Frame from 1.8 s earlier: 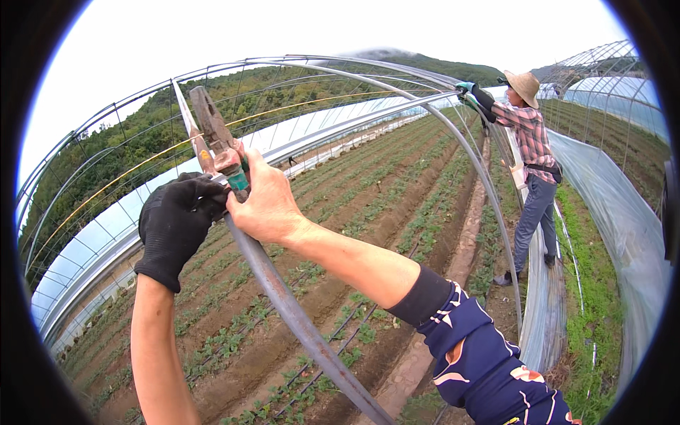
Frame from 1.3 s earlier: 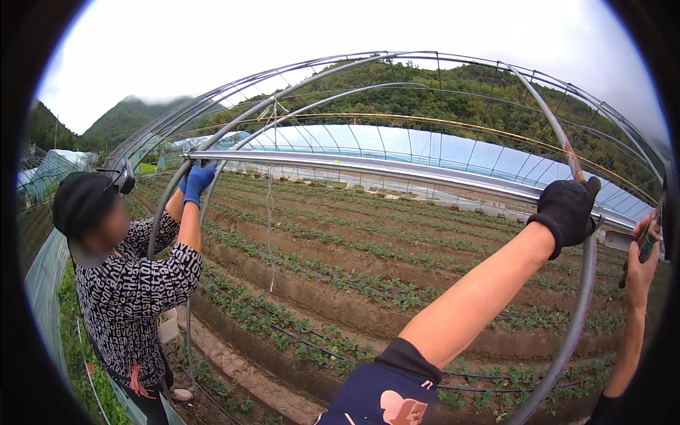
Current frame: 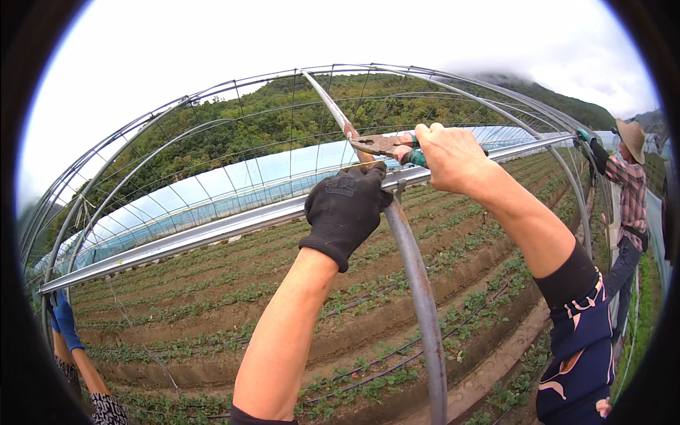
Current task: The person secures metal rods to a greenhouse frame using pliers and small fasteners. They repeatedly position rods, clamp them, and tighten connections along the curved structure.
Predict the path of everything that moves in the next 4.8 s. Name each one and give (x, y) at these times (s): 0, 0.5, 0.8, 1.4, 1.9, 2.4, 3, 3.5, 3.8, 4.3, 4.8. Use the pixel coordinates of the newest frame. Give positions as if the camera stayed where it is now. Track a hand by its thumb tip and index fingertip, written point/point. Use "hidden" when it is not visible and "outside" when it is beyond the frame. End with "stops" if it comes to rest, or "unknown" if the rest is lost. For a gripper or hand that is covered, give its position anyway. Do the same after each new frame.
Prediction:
pliers with green handles: (395, 148) (377, 144) (387, 148) (397, 138) (431, 110) (440, 158) (497, 204) (455, 253) (434, 247) (416, 232) (409, 223)
small flat metal wedge: hidden hidden hidden hidden (472, 162) (477, 210) (467, 247) (423, 272) (403, 262) (391, 257) (391, 258)
long silver channel rail: (297, 207) (394, 176) (400, 176) (398, 177) (405, 175) (407, 175) (405, 176) (366, 175) (364, 173) (371, 176) (366, 182)
metal clamp bracket: (398, 186) (384, 187) (390, 187) (391, 187) (400, 183) (402, 183) (398, 187) (350, 193) (350, 194) (361, 196) (352, 200)
left hand: (383, 197)/(379, 175) (358, 195)/(367, 172) (368, 195)/(372, 175) (372, 194)/(374, 171) (382, 193)/(381, 167) (387, 193)/(373, 166) (377, 192)/(378, 171) (321, 203)/(344, 173) (355, 194)/(341, 175) (364, 197)/(353, 171) (338, 204)/(344, 179)
right hand: (437, 167)/(428, 142) (417, 167)/(414, 141) (421, 175)/(417, 147) (438, 163)/(434, 140) (473, 137)/(465, 120) (475, 183)/(473, 173) (481, 237)/(481, 222) (437, 270)/(437, 257) (414, 259)/(416, 249) (397, 249)/(402, 232) (397, 247)/(398, 229)

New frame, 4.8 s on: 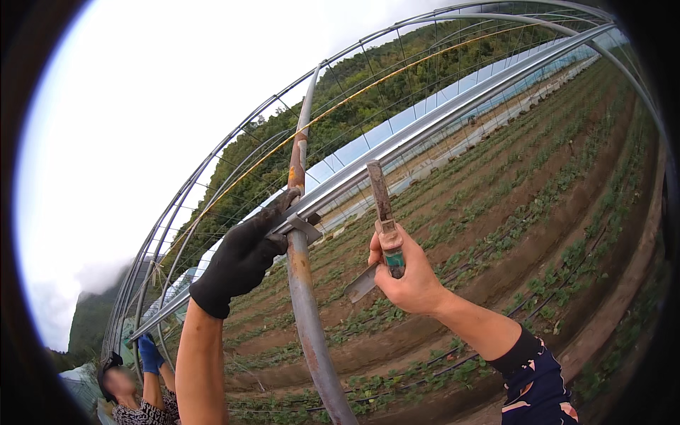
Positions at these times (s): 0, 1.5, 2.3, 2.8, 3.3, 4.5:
pliers with green handles: (388, 232) (352, 187) (445, 302) outside outside hidden
small flat metal wedge: (363, 284) (357, 237) (424, 351) outside hidden hidden
long silver channel rail: (317, 199) (317, 199) (320, 189) hidden hidden (335, 179)
metal clamp bracket: (303, 226) (311, 219) (314, 212) hidden hidden (329, 201)
left hand: (282, 240)/(288, 207) (289, 232)/(294, 202) (293, 228)/(298, 196) unknown
right hand: (374, 267)/(373, 245) (360, 219)/(352, 196) (432, 340)/(426, 316) outside outside (390, 216)/(381, 216)

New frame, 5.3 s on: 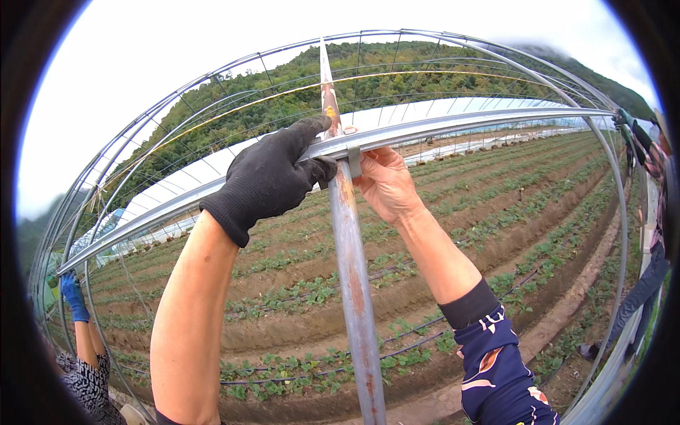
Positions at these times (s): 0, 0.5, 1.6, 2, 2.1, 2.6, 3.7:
long silver channel rail: (367, 139) (366, 145) (345, 143) (346, 143) (345, 144) (354, 144) (364, 139)
metal clamp bracket: (354, 157) (353, 160) (318, 165) (324, 160) (323, 161) (330, 158) (345, 158)
left hand: (327, 165)/(329, 134) (324, 170)/(323, 155) (307, 176)/(322, 139) (323, 176)/(323, 139) (325, 176)/(325, 140) (313, 175)/(332, 141) (328, 165)/(345, 137)
right hand: (360, 155)/(354, 133) (355, 157)/(355, 140) (339, 159)/(341, 142) (330, 176)/(332, 145) (331, 175)/(331, 146) (343, 157)/(336, 144) (386, 263)/(383, 250)

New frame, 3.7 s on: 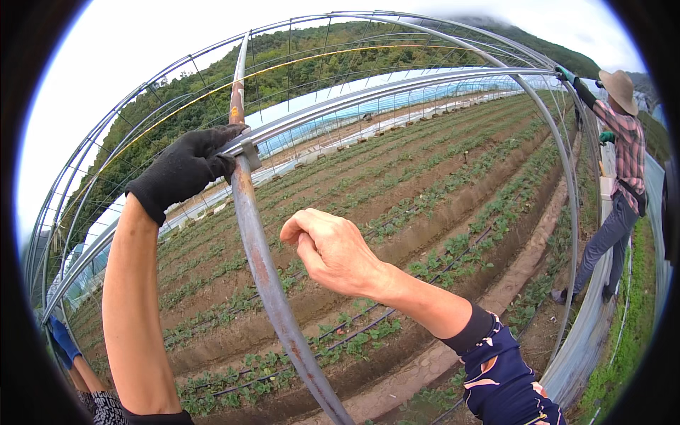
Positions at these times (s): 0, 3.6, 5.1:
right hand: (297, 239)/(293, 228) outside outside

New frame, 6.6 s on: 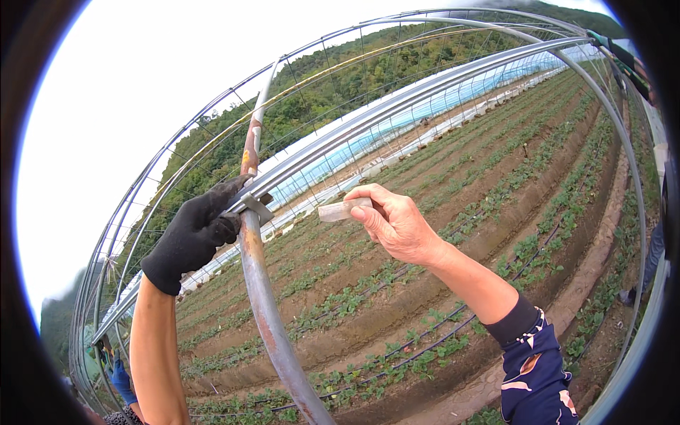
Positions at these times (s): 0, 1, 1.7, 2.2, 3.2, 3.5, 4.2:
small flat metal wedge: (343, 209) (272, 203) (262, 197) (262, 202) (264, 203) (263, 204) (272, 201)
long silver channel rail: (261, 184) (253, 185) (243, 182) (238, 183) (240, 183) (241, 184) (251, 184)
metal clamp bracket: (255, 206) (246, 209) (238, 209) (234, 210) (237, 210) (237, 209) (245, 209)
left hand: (236, 223)/(248, 180) (241, 220)/(239, 182) (227, 213)/(234, 194) (224, 227)/(224, 185) (226, 209)/(231, 194) (232, 222)/(229, 183) (227, 224)/(236, 184)
right hand: (350, 212)/(347, 202) (270, 201)/(276, 198) (269, 184)/(279, 192) (269, 192)/(277, 193) (269, 198)/(270, 195) (265, 199)/(267, 197) (273, 196)/(275, 193)

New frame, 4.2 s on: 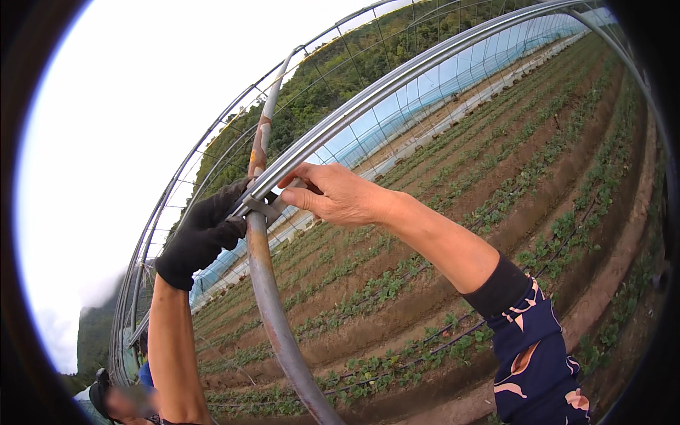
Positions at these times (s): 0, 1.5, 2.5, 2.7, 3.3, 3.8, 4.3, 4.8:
long silver channel rail: (265, 183) (272, 180) (278, 178) stops
metal clamp bracket: (261, 207) (268, 202) (275, 200) (278, 200) (276, 200) (280, 200) (279, 193) (279, 199)
left hand: (244, 224)/(251, 184) (259, 220)/(261, 184) (255, 221)/(262, 178) (261, 221)/(264, 178) (260, 218)/(265, 177) (260, 218)/(267, 177) (265, 215)/(266, 168) (259, 219)/(266, 181)
right hand: (283, 194)/(289, 189) (292, 162)/(282, 193) (298, 152)/(269, 181) (298, 154)/(270, 185) (299, 153)/(272, 185) (284, 148)/(262, 169) (283, 152)/(267, 159) (299, 136)/(269, 174)

